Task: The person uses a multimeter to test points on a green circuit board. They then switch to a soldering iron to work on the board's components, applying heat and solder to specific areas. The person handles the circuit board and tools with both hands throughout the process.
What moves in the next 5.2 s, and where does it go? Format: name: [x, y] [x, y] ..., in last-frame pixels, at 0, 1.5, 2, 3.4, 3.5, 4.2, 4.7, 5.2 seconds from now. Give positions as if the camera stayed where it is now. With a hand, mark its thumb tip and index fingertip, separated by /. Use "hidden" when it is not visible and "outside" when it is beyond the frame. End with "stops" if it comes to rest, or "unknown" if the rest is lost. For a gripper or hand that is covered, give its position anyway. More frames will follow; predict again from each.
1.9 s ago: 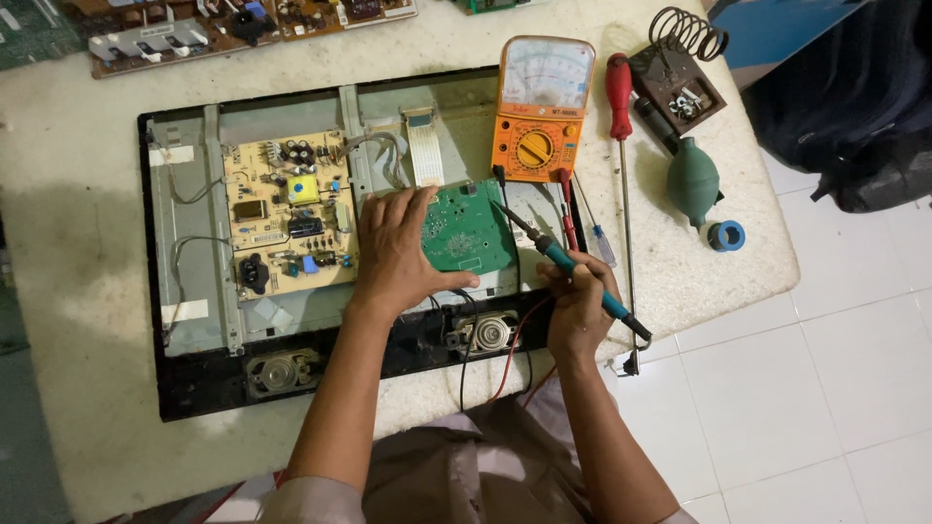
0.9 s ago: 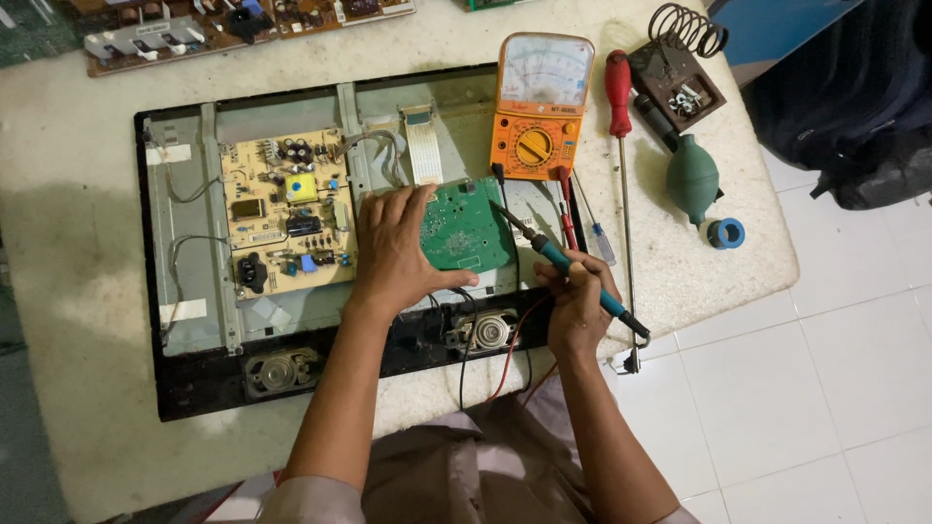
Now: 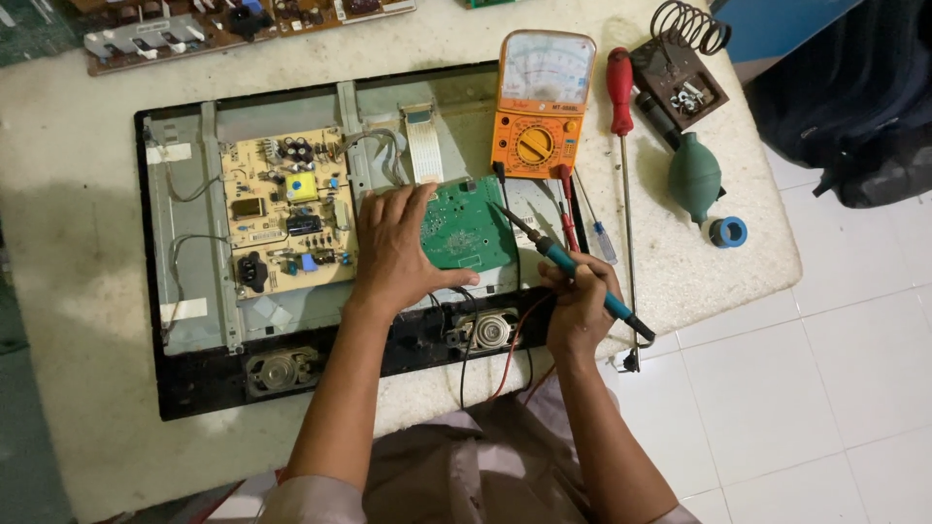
teal-handled soldering iron: [574, 271] [577, 274] [574, 278] [569, 287] stops
right hand: [581, 269]/[572, 252] [588, 273]/[577, 256] [575, 275]/[570, 258] [572, 285]/[564, 269] [572, 284]/[564, 268] [564, 281]/[557, 264] [565, 281]/[558, 264] [570, 287]/[563, 270]

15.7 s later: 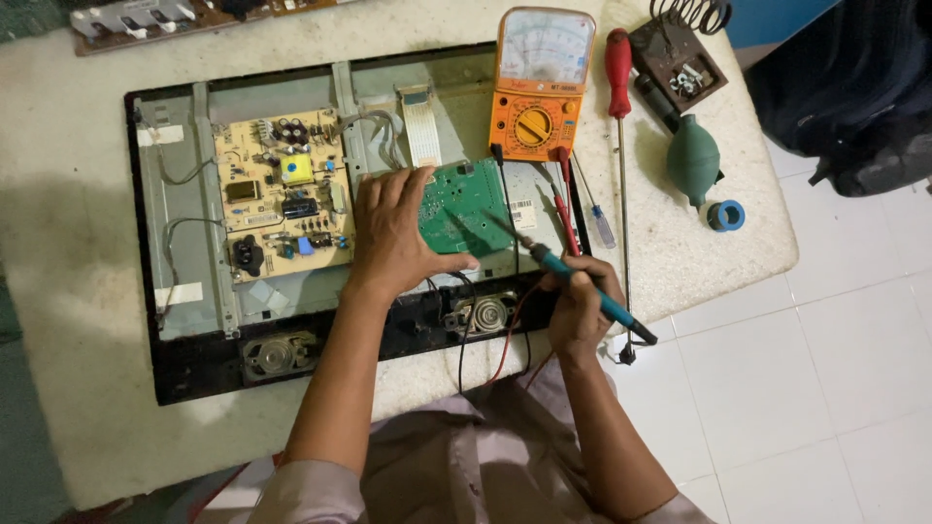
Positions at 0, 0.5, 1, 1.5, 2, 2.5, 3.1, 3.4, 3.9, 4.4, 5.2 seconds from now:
teal-handled soldering iron: [569, 275] [820, 92] [744, 64] [746, 82] hidden hidden [749, 66] stops
green circuit board: [450, 211] [443, 205] [447, 211] [453, 208] [464, 223] [450, 219] stops
small blue solder spool: [725, 215] [725, 215] [725, 215] [725, 215] [725, 215] [725, 215] [725, 215] [684, 207] [701, 269] [494, 421] [442, 401]
left hand: [476, 267]/[431, 169] [478, 265]/[430, 162] [484, 263]/[433, 165] [480, 264]/[431, 165] [476, 271]/[425, 185] [338, 350]/[292, 316] [281, 398]/[232, 374] [298, 381]/[254, 355] [343, 378]/[315, 350] [520, 443]/[506, 390] [492, 388]/[488, 393]
right hand: [580, 272]/[569, 258] [829, 82]/[823, 87] [773, 52]/[741, 54] [774, 59]/[737, 61] [720, 62]/[704, 64] unknown

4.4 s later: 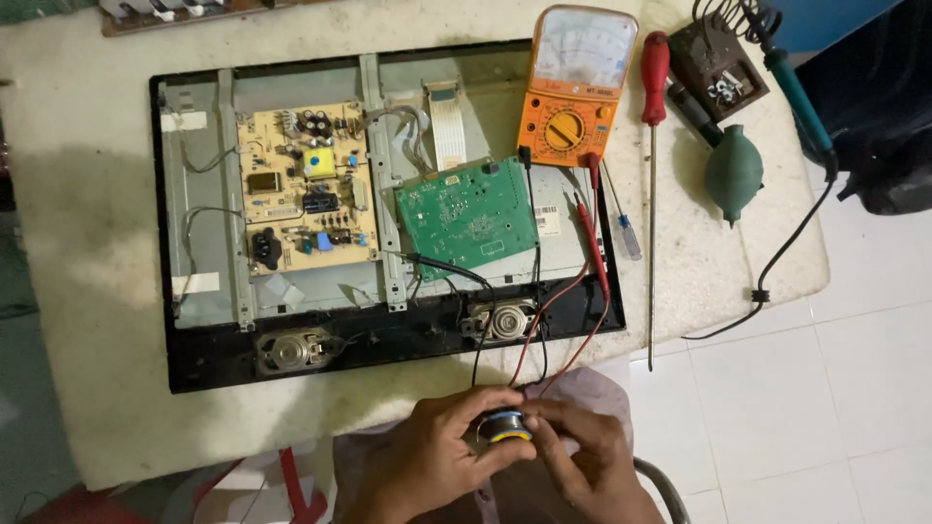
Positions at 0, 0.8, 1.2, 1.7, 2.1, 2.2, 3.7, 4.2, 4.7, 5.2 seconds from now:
teal-handled soldering iron: [785, 77] [785, 77] [785, 77] [785, 77] [803, 92] [835, 91] [557, 245] stops
small blue solder spool: [504, 428] [452, 405] [478, 400] [383, 325] [401, 295] [396, 272] [434, 240] [435, 235] stops
left hand: [530, 452]/[518, 397] [505, 395]/[500, 400] [532, 393]/[525, 396] [420, 300]/[415, 305] [436, 271]/[438, 262] [431, 242]/[425, 239] [446, 212]/[441, 217] stops
right hand: [532, 423]/[514, 409] [583, 405]/[565, 385] [544, 389]/[530, 392] [792, 178]/[784, 172] [806, 63]/[812, 79] [865, 73]/[828, 99] [551, 239]/[547, 224] [551, 235]/[547, 219] stops

